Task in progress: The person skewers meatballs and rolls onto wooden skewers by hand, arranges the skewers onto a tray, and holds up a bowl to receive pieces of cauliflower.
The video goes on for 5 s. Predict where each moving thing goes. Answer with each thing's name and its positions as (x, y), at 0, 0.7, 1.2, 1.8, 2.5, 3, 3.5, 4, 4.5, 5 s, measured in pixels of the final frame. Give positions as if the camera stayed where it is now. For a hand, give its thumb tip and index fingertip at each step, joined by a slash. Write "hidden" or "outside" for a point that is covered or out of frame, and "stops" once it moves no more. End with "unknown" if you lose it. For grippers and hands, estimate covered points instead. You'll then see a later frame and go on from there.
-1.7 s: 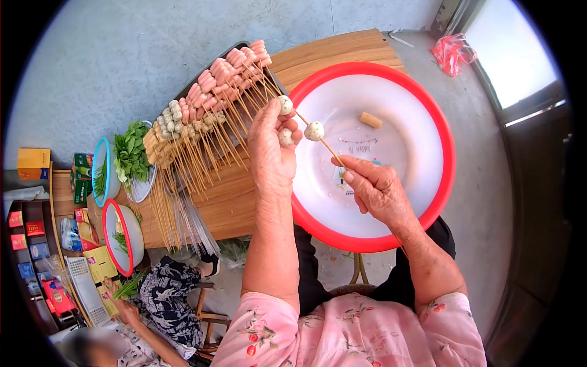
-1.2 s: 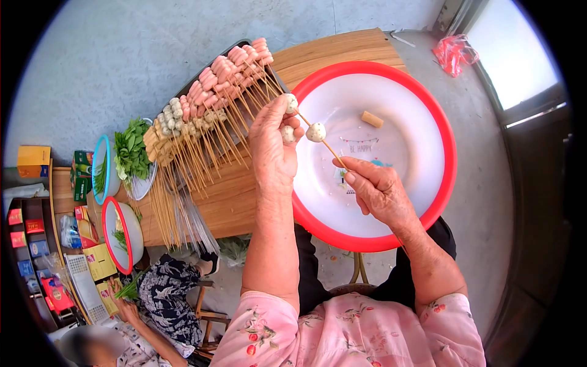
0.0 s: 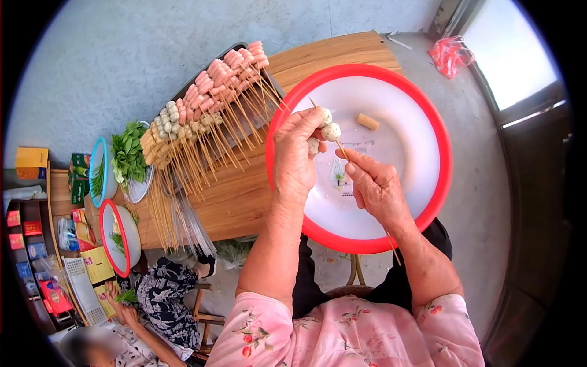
wooden skewer of meatballs: (340, 148) (351, 145) (332, 160) (332, 160) (336, 158) (335, 156) (330, 154) (329, 147) (349, 128) (278, 108)
speckled white meatball: (324, 117) (332, 113) (310, 135) (310, 137) (315, 132) (316, 130) (321, 131) (322, 118) (341, 104) (251, 88)
speckled white meatball: (313, 146) (300, 122) (284, 111) (289, 111) (304, 114) (310, 116) (313, 116) (315, 104) (337, 91) (242, 78)
left hand: (316, 111)/(322, 114) (296, 109)/(300, 109) (274, 104)/(283, 101) (280, 105)/(289, 102) (295, 107)/(307, 106) (300, 110)/(312, 106) (304, 109)/(316, 107) (297, 105)/(308, 102) (358, 133)/(365, 142) (280, 104)/(293, 108)
right hand: (349, 166)/(340, 156) (356, 157)/(347, 149) (345, 176)/(333, 167) (343, 177)/(333, 168) (345, 174)/(336, 163) (343, 175)/(336, 162) (341, 170)/(337, 154) (345, 172)/(341, 173) (356, 158)/(346, 162) (333, 195)/(329, 199)

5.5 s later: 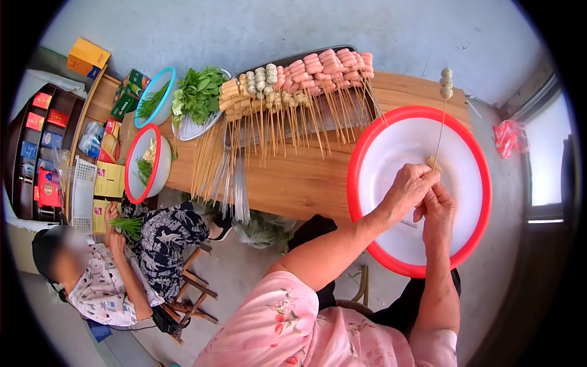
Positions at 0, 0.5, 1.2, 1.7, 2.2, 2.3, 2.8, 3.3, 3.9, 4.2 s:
wooden skewer of meatballs: (444, 110) (383, 75) (286, 80) stops
speckled white meatball: (446, 83) (380, 50) (281, 68) hidden hidden hidden hidden hidden hidden hidden
speckled white meatball: (447, 72) (379, 42) (280, 62) hidden hidden hidden hidden hidden hidden hidden
small tan roll: (434, 164) (434, 164) (434, 164) (434, 164) (434, 164) (431, 162) hidden hidden (369, 138) (338, 148)
left hand: (437, 174)/(434, 188) (388, 133)/(391, 136) (297, 113)/(302, 116) (304, 118)/(294, 118) (411, 184)/(406, 177) (414, 193)/(409, 188) (409, 189)/(404, 188) (409, 180)/(407, 176) (356, 120)/(366, 130) (319, 116)/(325, 122)
right hand: (424, 184)/(416, 186) (416, 184)/(409, 182) (409, 183)/(402, 182) (469, 170)/(462, 167) (439, 166)/(442, 157) (434, 167)/(438, 155) (426, 177)/(427, 173) (409, 187)/(411, 177) (412, 177)/(416, 165) (391, 192)/(390, 186)

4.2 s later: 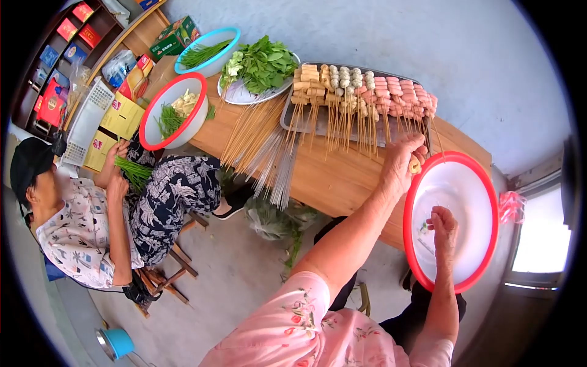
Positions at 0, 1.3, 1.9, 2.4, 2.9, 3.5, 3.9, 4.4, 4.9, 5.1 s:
small tan roll: (415, 165) (280, 120) (276, 143) (294, 134) (301, 132) (308, 130) (307, 127) (307, 134) hidden hidden
wooden skewer of tan rolls: (310, 73) (295, 66) (283, 69) (300, 74) stops
left hand: (420, 134)/(420, 141) (292, 103)/(292, 99) (285, 120)/(284, 115) (299, 117)/(300, 113) (299, 108)/(296, 106) (306, 113)/(306, 114) (313, 116)/(314, 118) (313, 117)/(311, 117) (306, 110)/(306, 113) (307, 110)/(306, 113)
right hand: (436, 215)/(435, 210) (430, 235)/(428, 231) (431, 235)/(428, 231) (431, 234)/(428, 231) (429, 235)/(428, 231) (428, 235)/(426, 232) stops

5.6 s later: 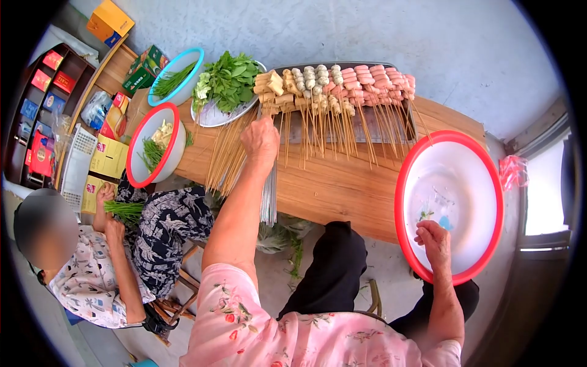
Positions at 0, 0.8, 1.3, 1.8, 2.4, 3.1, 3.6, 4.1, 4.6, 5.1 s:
small tan roll: hidden hidden (385, 327) (378, 326) (388, 313) (389, 260) (392, 258) (399, 262) (407, 267) (442, 232)
wooden skewer of tan rolls: (275, 84) (474, 186) (478, 268) (413, 307) (417, 303) (404, 308) (404, 305) (407, 304) (408, 293) (437, 261)
left hand: (271, 126)/(268, 127) (408, 275)/(410, 275) (421, 304)/(417, 273) (420, 300)/(422, 286) (419, 287)/(415, 288) (387, 258)/(390, 250) (387, 256)/(392, 246) (398, 264)/(393, 242) (406, 270)/(400, 246) (400, 285)/(399, 281)
right hand: (422, 229)/(420, 227) (435, 262)/(426, 243) (453, 320)/(442, 314) (407, 347)/(394, 342) (413, 330)/(417, 317) (403, 329)/(405, 315) (403, 325)/(406, 313) (406, 325)/(408, 313) (407, 321)/(410, 308) (423, 292)/(417, 287)

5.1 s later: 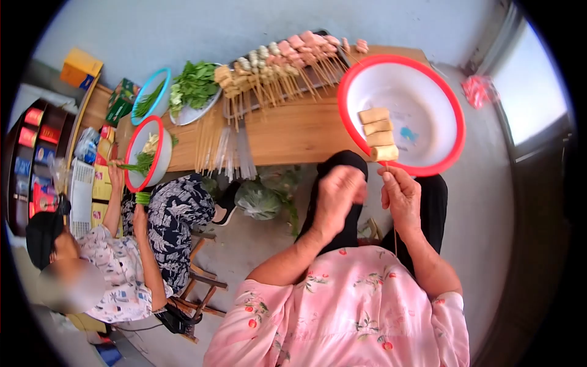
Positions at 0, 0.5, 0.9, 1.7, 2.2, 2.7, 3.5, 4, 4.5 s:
small tan roll: (373, 116) (327, 75) (221, 62) hidden hidden hidden hidden hidden hidden
wooden skewer of tan rolls: (380, 139) (337, 98) (230, 72) stops
large white basin with red rim: (401, 115) (401, 115) (401, 115) (401, 115) (401, 115) (408, 120) (425, 114) stops
left hand: (358, 173)/(360, 175) (328, 175)/(333, 173) (239, 103)/(244, 110) (244, 93)/(242, 101) (313, 89)/(311, 90) (370, 91)/(367, 92) (331, 63)/(331, 61) (260, 59)/(261, 58) (261, 59)/(262, 59)
right hand: (384, 175)/(378, 174) (332, 140)/(329, 135) (361, 166)/(358, 160) (362, 171)/(359, 168) (439, 146)/(448, 134) (451, 155)/(461, 149) (395, 74)/(397, 63) (356, 70)/(356, 72) (353, 58)/(355, 63)

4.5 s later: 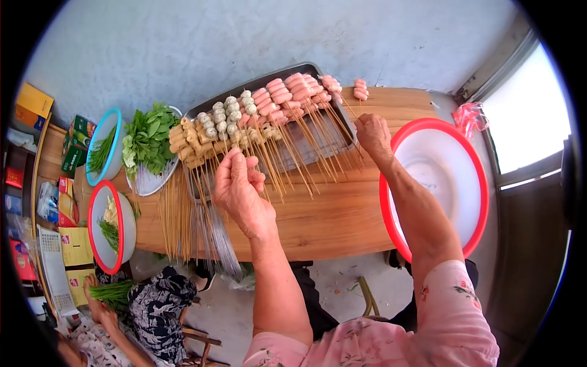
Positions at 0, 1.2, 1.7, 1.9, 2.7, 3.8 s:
skewer of pink sausages: (360, 90) (360, 90) (360, 90) (360, 89) (314, 78) (318, 79)
left hand: (236, 154)/(237, 149) (266, 146)/(265, 142) (267, 145)/(266, 141) (269, 145)/(269, 141) (275, 145)/(275, 140) (277, 144)/(279, 141)
right hand: (358, 121)/(359, 127) (361, 117)/(360, 122) (359, 130)/(358, 132) (363, 126)/(361, 126) (338, 119)/(334, 111) (356, 119)/(353, 120)

